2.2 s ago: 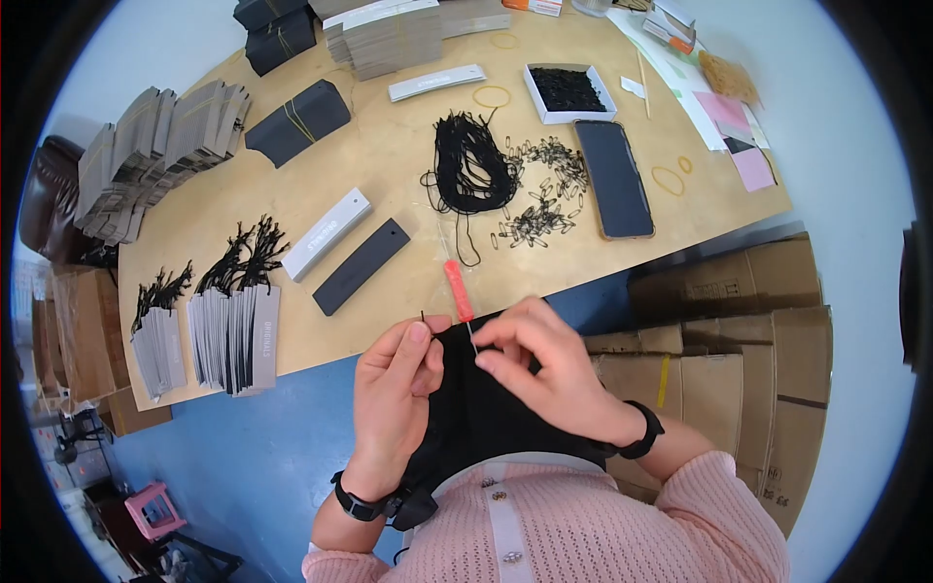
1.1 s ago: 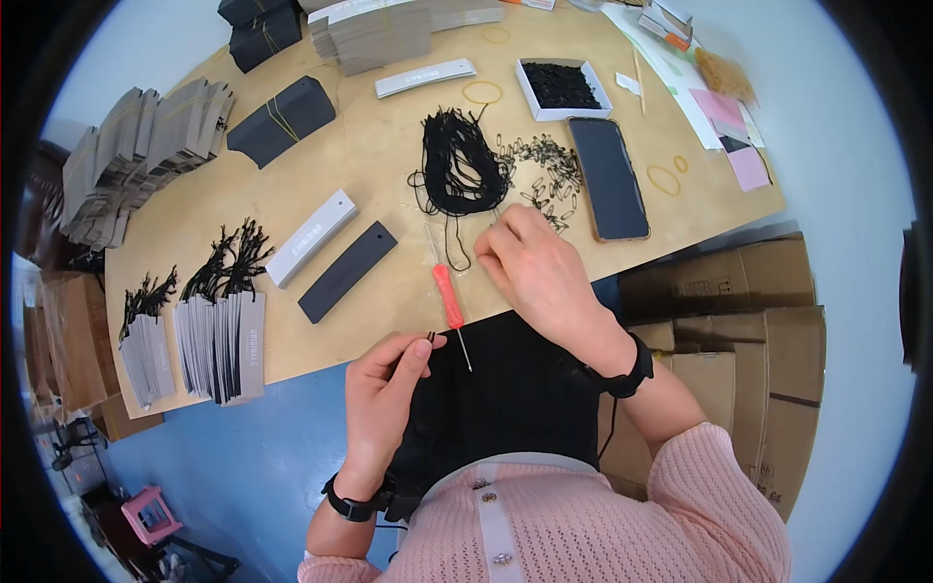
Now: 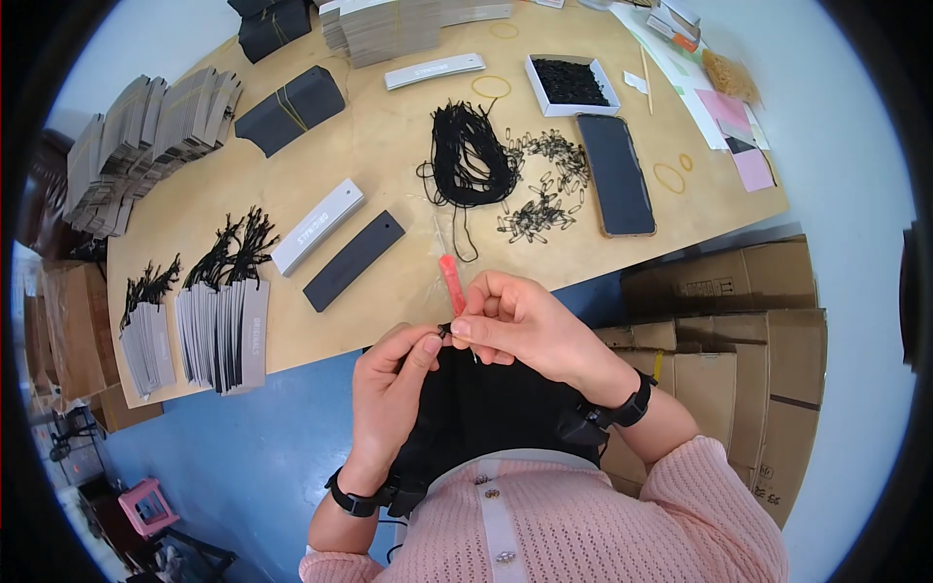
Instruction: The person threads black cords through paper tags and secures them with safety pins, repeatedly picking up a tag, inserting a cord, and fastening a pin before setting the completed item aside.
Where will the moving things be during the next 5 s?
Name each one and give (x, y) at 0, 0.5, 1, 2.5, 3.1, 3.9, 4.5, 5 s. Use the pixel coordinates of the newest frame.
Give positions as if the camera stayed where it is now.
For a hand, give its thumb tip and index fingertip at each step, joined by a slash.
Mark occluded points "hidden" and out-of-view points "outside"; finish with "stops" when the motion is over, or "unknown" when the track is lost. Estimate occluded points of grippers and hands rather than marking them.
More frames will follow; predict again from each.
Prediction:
black cord: (443, 335) (446, 335) (447, 331) (441, 355) (438, 345) (462, 346) (463, 361) (482, 352)
left hand: (437, 339)/(445, 335) (438, 343)/(447, 340) (423, 345)/(436, 343) (438, 360)/(450, 353) (430, 343)/(434, 337) (438, 365)/(445, 343) (449, 372)/(453, 359) (335, 214)/(325, 192)
right hand: (455, 320)/(468, 319) (459, 342)/(455, 320) (471, 319)/(478, 310) (462, 370)/(453, 350) (457, 351)/(457, 338) (479, 350)/(482, 347) (473, 376)/(458, 327) (490, 356)/(490, 348)

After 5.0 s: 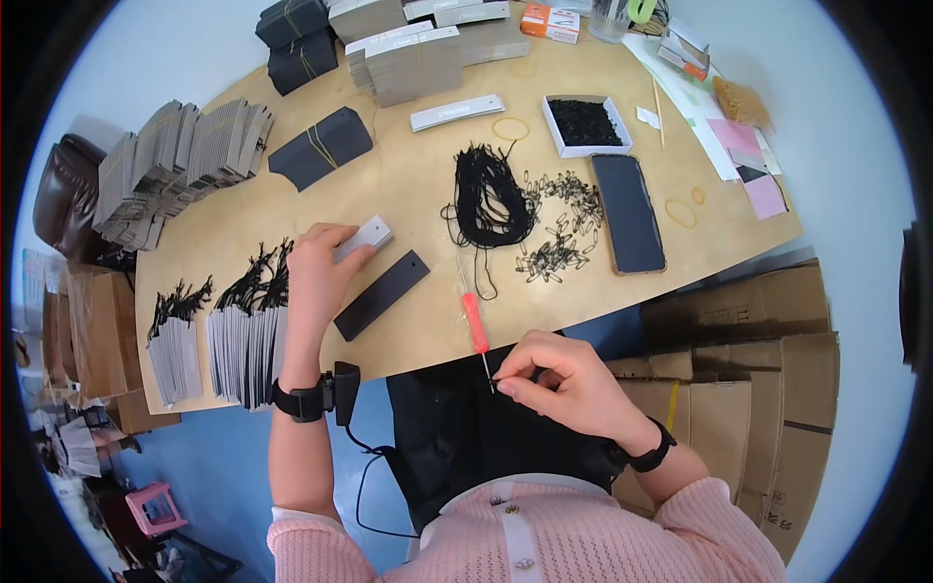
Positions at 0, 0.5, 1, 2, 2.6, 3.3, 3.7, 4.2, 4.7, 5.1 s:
black cord: (497, 383) (501, 387) (510, 391) (503, 405) (498, 398) (492, 391) (495, 396) (492, 410) (455, 432) (453, 451)
light grey paper tag: (350, 252) (385, 288) (383, 295) (485, 395) (483, 388) (483, 371) (482, 371) (480, 418) (434, 442) (416, 444)
black paper tag: (380, 294) (380, 294) (391, 290) (488, 400) hidden hidden hidden hidden (438, 445) hidden
left hand: (365, 251)/(354, 229) (400, 289)/(388, 264) (397, 301)/(385, 270) (489, 400)/(500, 386) (493, 395)/(496, 377) (483, 379)/(493, 363) (482, 376)/(494, 363) (481, 420)/(486, 409) (447, 442)/(449, 426) (419, 446)/(429, 434)
right hand: (504, 388)/(505, 381) (514, 392)/(515, 385) (522, 397)/(524, 392) (518, 410)/(520, 402) (505, 385)/(506, 378) (504, 393)/(510, 389) (507, 400)/(515, 396) (498, 424)/(510, 416) (468, 427)/(465, 420) (482, 447)/(490, 462)

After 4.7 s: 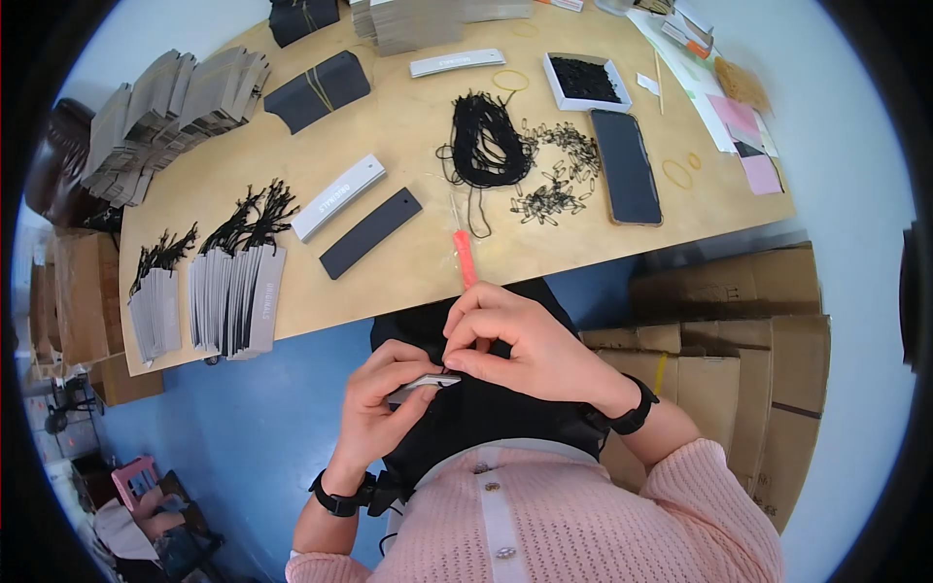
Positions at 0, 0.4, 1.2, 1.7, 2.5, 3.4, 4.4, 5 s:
black cord: (445, 370) (447, 385) (395, 398) (419, 377) (331, 200) (305, 231) stops
light grey paper tag: (420, 386) (402, 385) (373, 398) (364, 405) (265, 265) (260, 300) stops
banded bundle of black cords: hidden hidden hidden hidden hidden hidden (158, 170) (642, 144)
left hand: (433, 387)/(437, 368) (404, 388)/(416, 375) (376, 408)/(383, 392) (367, 415)/(348, 376) (261, 279)/(251, 230) (217, 322)/(139, 302) (131, 189)/(141, 159) (483, 367)/(450, 242)
right hand: (459, 366)/(455, 359) (475, 381)/(482, 403) (425, 417)/(425, 398) (460, 374)/(464, 366) (385, 196)/(393, 161) (515, 288)/(514, 259) (535, 283)/(528, 247) (707, 198)/(715, 131)

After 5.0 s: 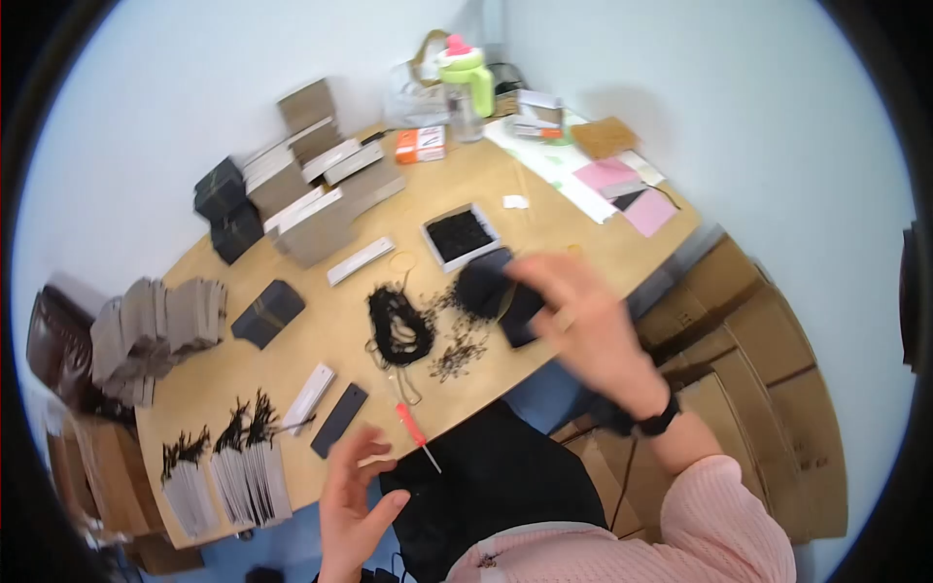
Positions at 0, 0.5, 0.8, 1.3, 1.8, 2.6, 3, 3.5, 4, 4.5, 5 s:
banded bundle of black cords: (493, 291) (547, 206) stops
black cord: hidden (399, 385) (399, 385) (403, 392) (417, 431) (407, 478) (392, 496) (398, 507) (432, 466) (430, 460) (412, 470)
left hand: (412, 497)/(368, 430) (313, 422)/(300, 404) (319, 395)/(304, 376) (363, 445)/(355, 425) (314, 404)/(307, 385) (384, 454)/(408, 447) (350, 456)/(367, 445) (325, 476)/(337, 470) (408, 506)/(422, 503) (417, 514)/(429, 511) (403, 470)/(424, 459)
right hand: (545, 316)/(520, 268) (521, 324)/(509, 289) (466, 397)/(450, 382) (430, 415)/(424, 407) (444, 451)/(438, 437) (462, 519)/(462, 512) (461, 533)/(461, 529) (477, 496)/(464, 499) (468, 423)/(446, 411) (452, 432)/(433, 418) (425, 475)/(428, 476)

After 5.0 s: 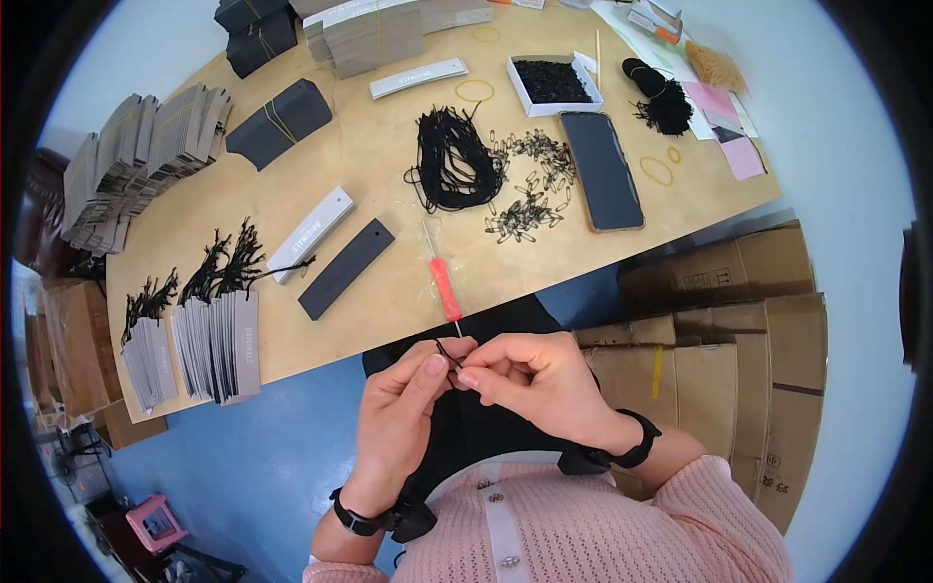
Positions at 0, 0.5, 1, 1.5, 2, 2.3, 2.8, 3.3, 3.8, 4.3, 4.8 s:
black cord: (450, 361) (453, 368) (460, 370) (431, 353) (439, 322) (436, 331) (438, 339) (440, 353) (433, 348) (444, 358) (441, 377)
small black safety pin: hidden hidden hidden (491, 220) (447, 315) (440, 326) (442, 338) hidden hidden hidden hidden
left hand: (435, 358)/(463, 346) (444, 369)/(466, 372) (457, 377)/(466, 372) (424, 350)/(435, 354) (428, 323)/(440, 318) (427, 336)/(435, 330) (432, 346)/(440, 339) (436, 354)/(443, 351) (403, 358)/(419, 352) (441, 366)/(437, 352) (434, 378)/(443, 375)
right hand: (467, 372)/(467, 372) (485, 370)/(481, 339) (478, 367)/(478, 356) (504, 223)/(511, 224) (455, 306)/(457, 330) (444, 318)/(458, 344) (445, 329)/(458, 351) (452, 354)/(454, 340) (453, 342)/(460, 334) (458, 370)/(465, 351) (460, 370)/(445, 361)

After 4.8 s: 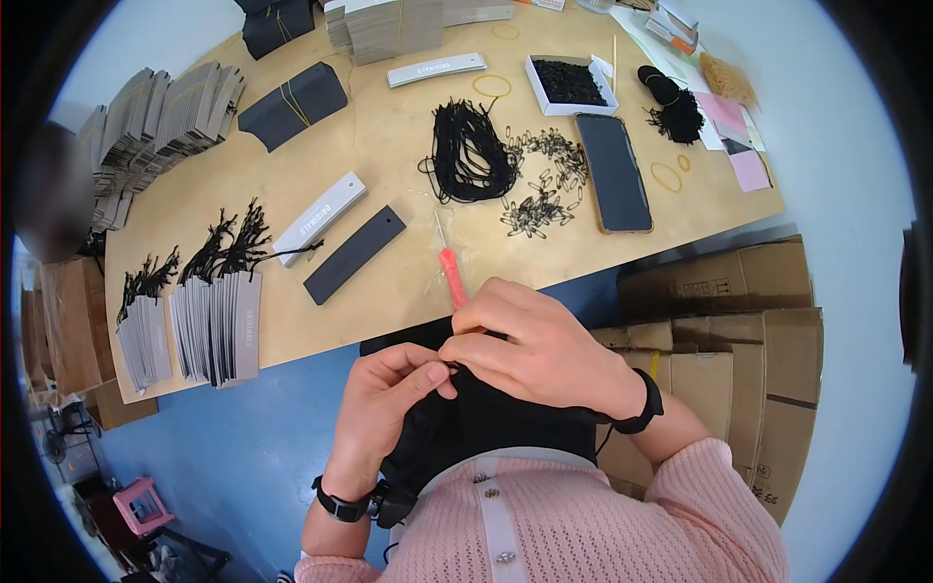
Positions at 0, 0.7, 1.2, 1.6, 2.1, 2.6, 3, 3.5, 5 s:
black cord: (449, 367) (438, 355) (451, 343) (470, 340) (471, 349) (488, 348) (487, 354) (505, 354) (479, 376)
light grey paper tag: (319, 217) (319, 217) (319, 217) (319, 217) (319, 217) (302, 180) (355, 245) (398, 295) (452, 374)
black paper tag: (354, 255) (354, 255) (354, 255) (354, 255) (354, 255) (354, 255) (354, 255) (406, 289) (456, 379)
left hand: (441, 369)/(450, 366) (432, 355)/(433, 352) (437, 367)/(446, 346) (404, 369)/(407, 363) (412, 326)/(408, 306) (320, 186)/(305, 163) (371, 253)/(356, 227) (402, 308)/(394, 268) (468, 381)/(466, 367)
right hand: (468, 361)/(456, 351) (456, 364)/(461, 348) (473, 350)/(480, 336) (540, 325)/(546, 312) (486, 345)/(485, 339) (508, 348)/(507, 343) (506, 359)/(506, 352) (526, 358)/(526, 350) (505, 380)/(506, 371)

